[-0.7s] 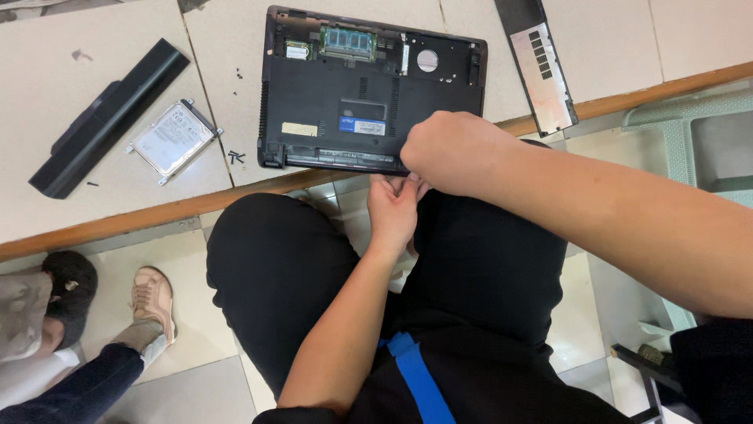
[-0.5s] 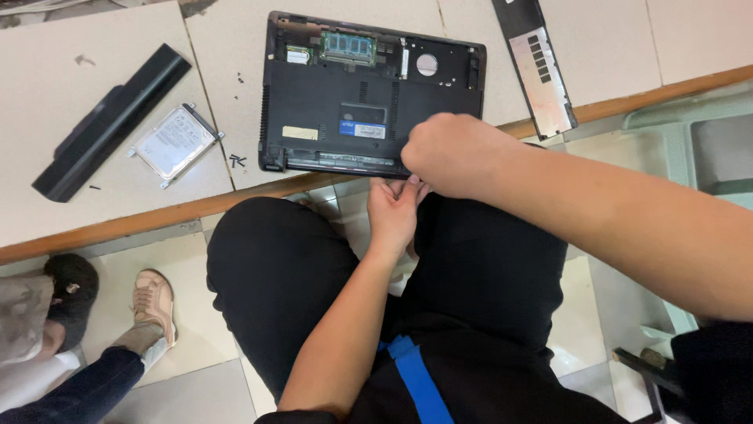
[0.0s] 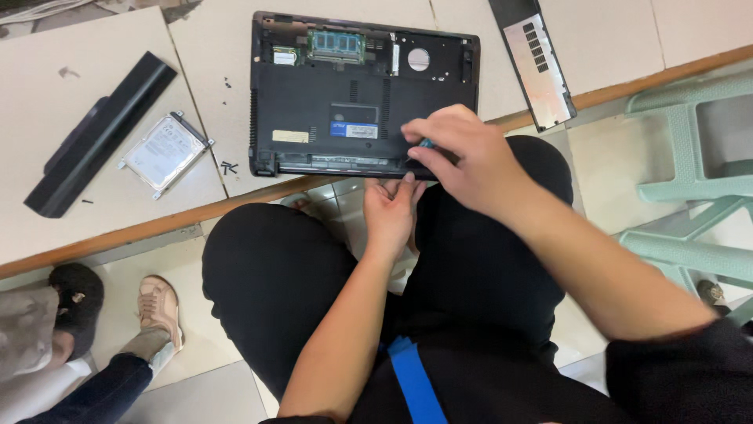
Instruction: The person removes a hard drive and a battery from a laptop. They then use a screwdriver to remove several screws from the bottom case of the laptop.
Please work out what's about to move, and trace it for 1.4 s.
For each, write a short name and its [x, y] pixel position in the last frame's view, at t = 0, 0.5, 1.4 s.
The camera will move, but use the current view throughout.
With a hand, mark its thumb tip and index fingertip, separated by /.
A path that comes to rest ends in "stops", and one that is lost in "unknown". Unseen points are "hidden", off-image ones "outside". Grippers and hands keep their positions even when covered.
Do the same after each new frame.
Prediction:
small teal screwdriver with red cap: [425, 145] [423, 148] [455, 123]
right hand: [415, 148]/[407, 134] [412, 150]/[417, 137] [460, 118]/[475, 104]

